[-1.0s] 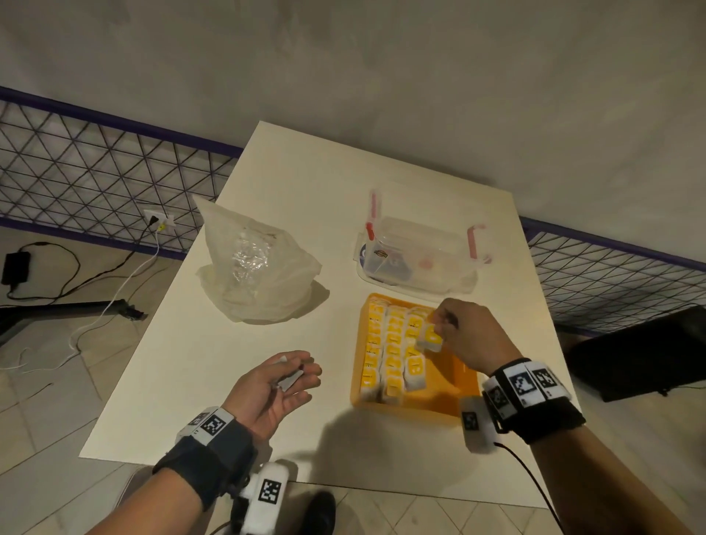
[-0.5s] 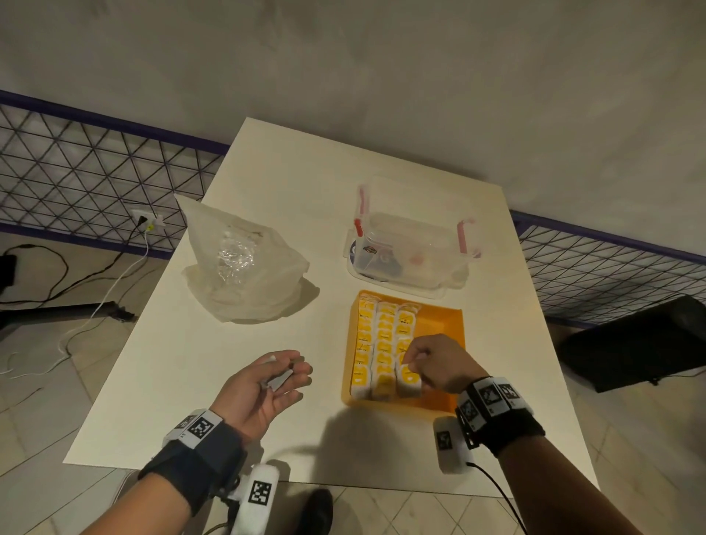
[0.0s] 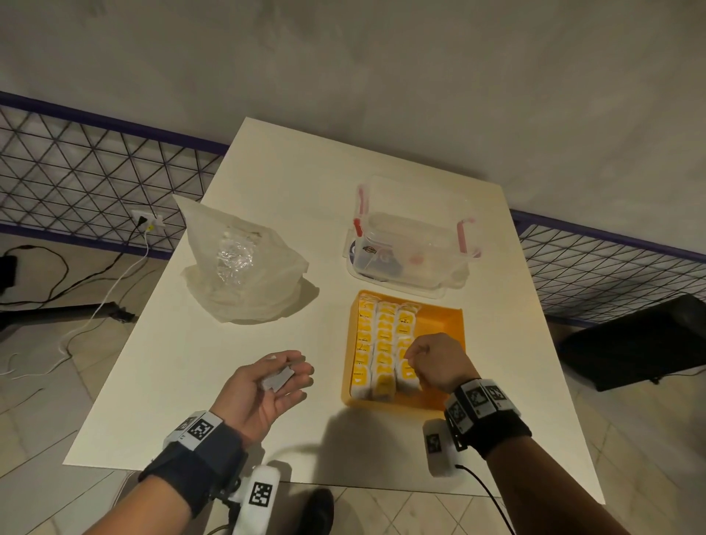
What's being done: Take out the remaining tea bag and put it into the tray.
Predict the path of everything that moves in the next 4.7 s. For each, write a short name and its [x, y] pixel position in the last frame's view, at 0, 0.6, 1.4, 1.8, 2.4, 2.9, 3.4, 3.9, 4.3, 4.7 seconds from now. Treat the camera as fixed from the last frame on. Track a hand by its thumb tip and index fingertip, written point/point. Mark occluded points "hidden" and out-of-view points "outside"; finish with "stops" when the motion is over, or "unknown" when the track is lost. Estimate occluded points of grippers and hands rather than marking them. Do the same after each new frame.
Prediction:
white tea bag with yellow tag: [407, 376] hidden hidden hidden hidden [388, 379] [388, 379] hidden hidden hidden
white tea bag with yellow tag: [280, 379] [298, 369] [305, 346] [315, 348] [313, 358] [403, 365] [412, 351] [409, 381] stops
white tea bag with yellow tag: [271, 381] [288, 361] [290, 371] [292, 372] [295, 373] [280, 381] [275, 382] [273, 385] stops
left hand: [287, 360]/[301, 356] [289, 345]/[319, 348] [305, 360]/[310, 339] [305, 345]/[308, 338] [314, 348]/[317, 335] [300, 353]/[307, 352] [293, 356]/[302, 354] [291, 360]/[301, 357] [290, 360]/[299, 359] [285, 361]/[299, 359]
right hand: [417, 360]/[407, 364] [351, 342]/[344, 328] [320, 342]/[320, 338] [324, 337]/[324, 341] [328, 338]/[307, 331] [367, 314]/[363, 316] [424, 333]/[416, 337] [417, 365]/[410, 368] [412, 389]/[424, 386] [414, 385]/[412, 384]

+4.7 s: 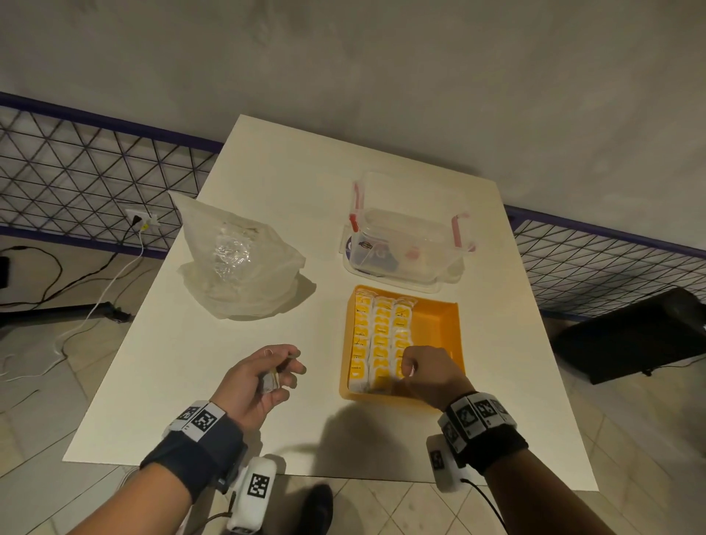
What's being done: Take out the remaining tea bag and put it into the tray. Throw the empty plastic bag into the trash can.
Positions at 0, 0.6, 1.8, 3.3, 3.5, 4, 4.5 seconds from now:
white tea bag with yellow tag: [269, 382] [296, 369] [398, 335] hidden hidden hidden hidden
translucent plastic bag: [238, 264] [238, 264] [238, 264] [238, 264] [238, 264] [228, 264] [211, 314]
left hand: [283, 356]/[296, 354] [299, 345]/[316, 336] [301, 367]/[307, 356] [287, 369]/[297, 360] [255, 368]/[264, 362] [223, 317]/[207, 263] [223, 375]/[209, 331]
right hand: [410, 378]/[409, 377] [342, 353]/[337, 358] [391, 311]/[395, 311] [391, 341]/[397, 345] [315, 336]/[320, 328] [262, 288]/[260, 288] [217, 342]/[207, 344]

